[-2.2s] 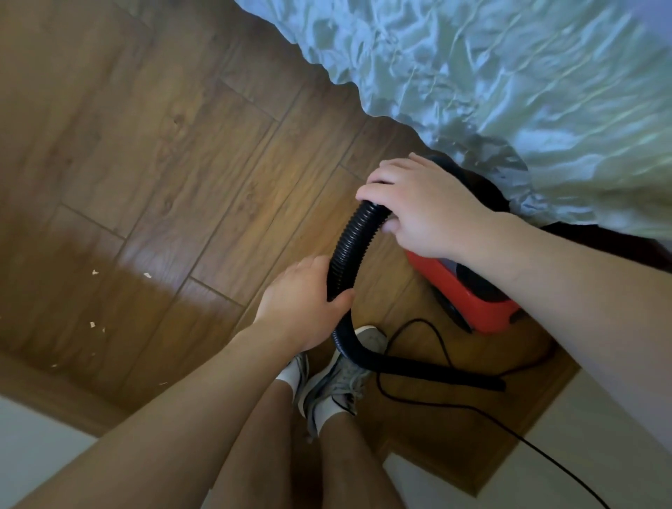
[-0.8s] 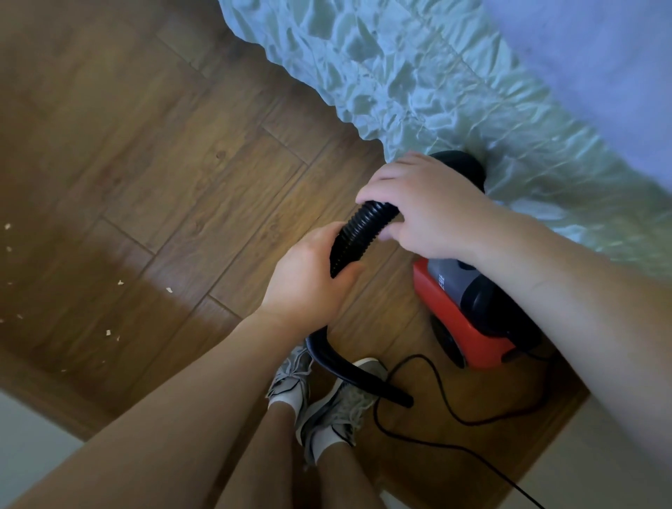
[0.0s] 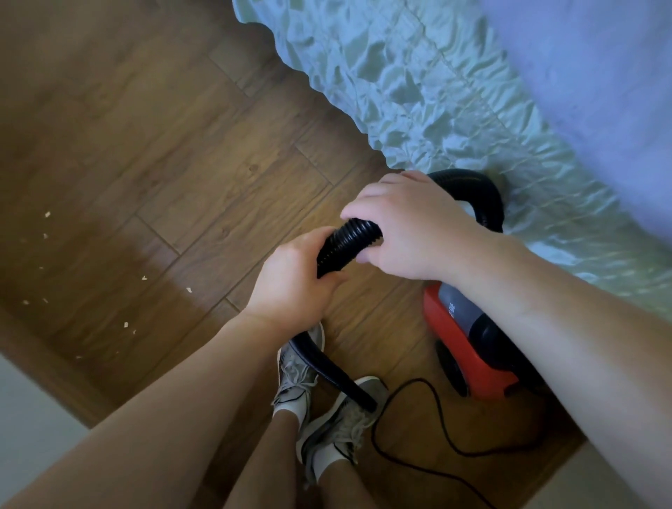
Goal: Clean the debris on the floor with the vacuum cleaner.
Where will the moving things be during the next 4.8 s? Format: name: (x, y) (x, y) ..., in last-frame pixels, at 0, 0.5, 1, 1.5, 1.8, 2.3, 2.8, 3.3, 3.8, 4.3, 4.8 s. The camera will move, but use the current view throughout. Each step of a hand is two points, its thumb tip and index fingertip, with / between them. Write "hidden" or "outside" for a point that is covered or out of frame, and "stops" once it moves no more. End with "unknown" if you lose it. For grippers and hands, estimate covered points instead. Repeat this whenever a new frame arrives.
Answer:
vacuum cleaner with black ribbed hose: (346, 242) (323, 204) (327, 206) (331, 222) (318, 232) (275, 238) (233, 256) (176, 261) (152, 287) (154, 300) (225, 335)
left hand: (345, 270)/(349, 237) (291, 228)/(271, 219) (278, 176)/(278, 208) (274, 166)/(277, 190) (260, 155)/(264, 168) (233, 181)/(230, 182) (199, 197)/(203, 202) (148, 215)/(147, 212) (105, 219)/(112, 222) (119, 232)/(78, 213) (199, 242)/(153, 205)
right hand: (351, 249)/(341, 216) (340, 214)/(360, 204) (337, 223)/(354, 206) (348, 250)/(361, 224) (352, 274)/(363, 248) (275, 268)/(282, 223) (249, 293)/(234, 250) (157, 289)/(154, 235) (172, 337)/(156, 280) (178, 350)/(169, 298) (248, 324)/(255, 273)

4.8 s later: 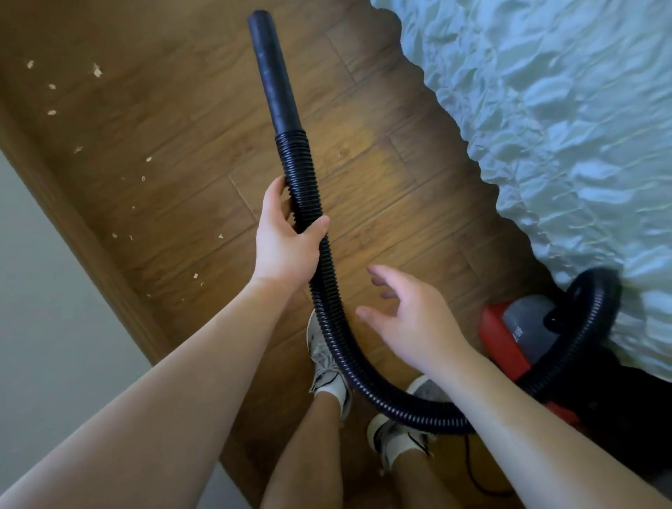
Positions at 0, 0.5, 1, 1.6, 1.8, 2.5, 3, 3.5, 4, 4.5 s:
vacuum cleaner with black ribbed hose: (330, 310) (431, 393) (508, 445) (521, 461) (522, 468) (513, 463) (512, 459) (516, 470) (510, 481) (487, 470)
left hand: (325, 217)/(289, 174) (458, 304)/(434, 246) (539, 368)/(532, 310) (531, 395)/(526, 348) (533, 403)/(523, 357) (517, 400)/(507, 359) (515, 401)/(507, 359) (523, 407)/(514, 362) (524, 405)/(508, 352) (503, 380)/(474, 322)
right hand: (357, 305)/(367, 257) (515, 348)/(545, 302) (622, 416)/(662, 388) (586, 446)/(612, 429) (583, 447)/(601, 429) (570, 428)/(593, 419) (566, 423)/(593, 418) (582, 435)/(608, 425) (622, 446)/(657, 431) (601, 378)/(643, 349)

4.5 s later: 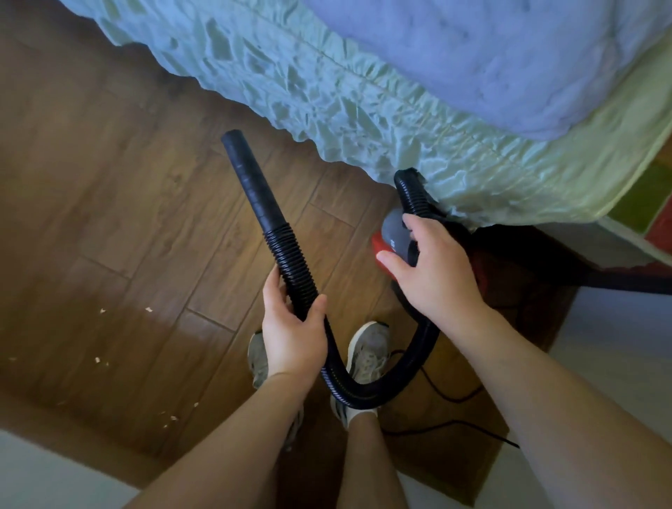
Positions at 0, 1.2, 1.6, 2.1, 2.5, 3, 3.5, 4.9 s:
vacuum cleaner with black ribbed hose: (336, 373) (197, 331) (190, 340) (193, 349) (213, 347) (214, 339) (206, 339) (231, 395)
left hand: (319, 293)/(276, 259) (167, 267)/(138, 255) (160, 305)/(132, 303) (162, 337)/(142, 336) (174, 342)/(165, 341) (171, 336)/(166, 336) (162, 337)/(157, 339) (192, 415)/(191, 418)
right hand: (379, 249)/(406, 210) (98, 238)/(107, 208) (80, 284)/(80, 255) (98, 331)/(102, 315) (138, 340)/(140, 322) (146, 334)/(152, 321) (138, 337)/(146, 321) (180, 424)/(188, 406)

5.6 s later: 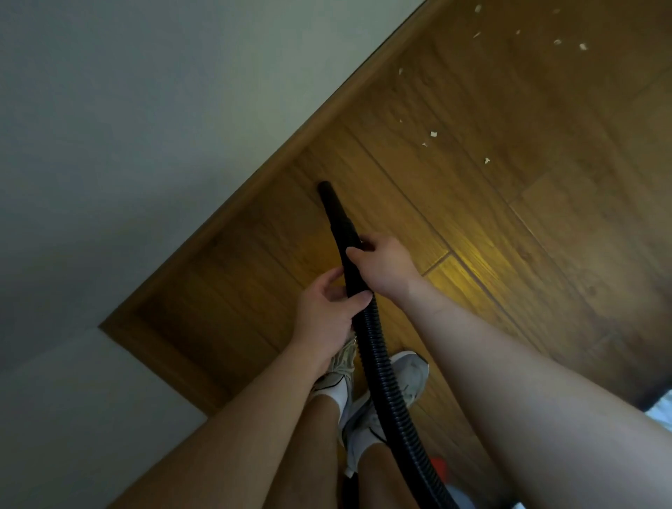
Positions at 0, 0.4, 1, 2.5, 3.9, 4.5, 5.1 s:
vacuum cleaner with black ribbed hose: (371, 341) (385, 348) (463, 316) (529, 301) (453, 241) (465, 193) (536, 163)
left hand: (370, 294)/(356, 267) (389, 306)/(373, 276) (483, 270)/(455, 237) (556, 265)/(543, 228) (464, 195)/(445, 170) (485, 142)/(473, 112) (562, 109)/(537, 84)
right hand: (349, 244)/(352, 243) (370, 256)/(373, 252) (462, 220)/(459, 215) (535, 217)/(530, 211) (439, 156)/(431, 151) (462, 108)/(454, 106) (534, 78)/(520, 79)

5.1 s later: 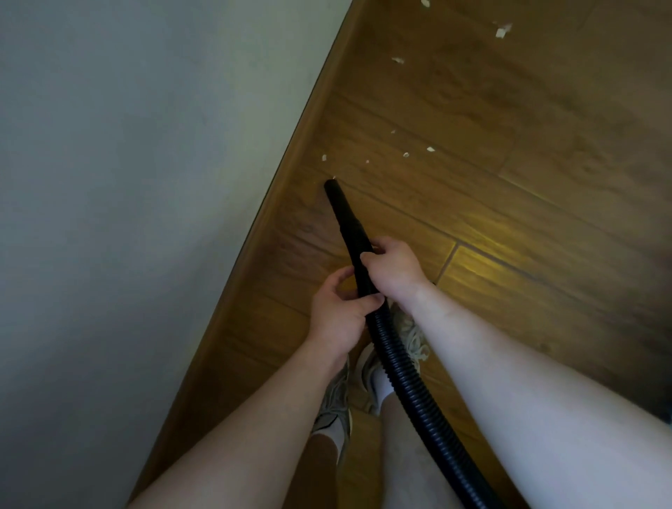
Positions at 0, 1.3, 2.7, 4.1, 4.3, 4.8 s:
vacuum cleaner with black ribbed hose: (385, 339) (436, 312) (439, 249) (561, 156) (571, 152) (540, 110)
left hand: (382, 298)/(363, 266) (443, 268)/(417, 236) (448, 209)/(430, 176) (588, 114)/(545, 90) (598, 109)/(557, 83) (555, 61)/(512, 43)
right hand: (364, 251)/(360, 243) (419, 225)/(413, 218) (426, 164)/(421, 161) (549, 74)/(546, 76) (553, 70)/(545, 77) (509, 27)/(498, 43)

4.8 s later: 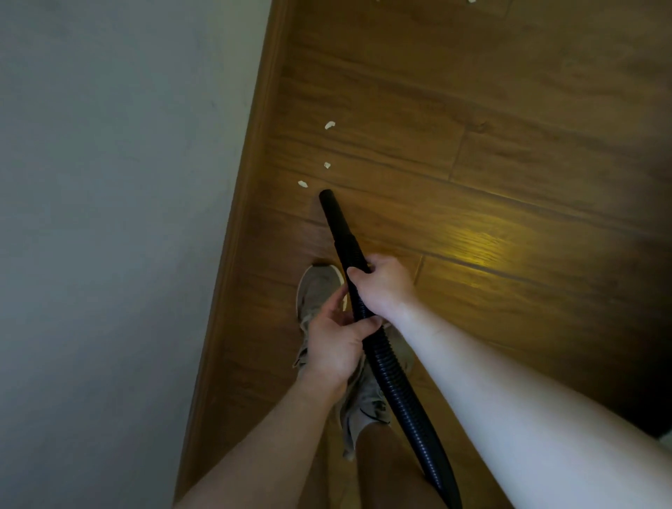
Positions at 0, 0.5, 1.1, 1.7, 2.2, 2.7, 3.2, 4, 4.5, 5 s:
vacuum cleaner with black ribbed hose: (380, 355) (355, 328) (361, 284) (392, 223) (444, 157) (440, 110) (425, 81) (422, 72) (470, 74) (516, 86)
left hand: (380, 320)/(354, 282) (353, 287)/(330, 249) (362, 240)/(341, 203) (389, 166)/(361, 142) (452, 97)/(414, 70) (442, 51)/(405, 22) (425, 17)/outside (426, 16)/outside (473, 14)/(438, 0) (536, 15)/(488, 12)
right hand: (350, 263)/(349, 265) (328, 233)/(331, 238) (340, 187)/(342, 198) (359, 128)/(363, 142) (409, 54)/(406, 68) (402, 9)/(400, 26) outside/(382, 11) outside/(388, 6) outside/(427, 17) outside/(485, 14)

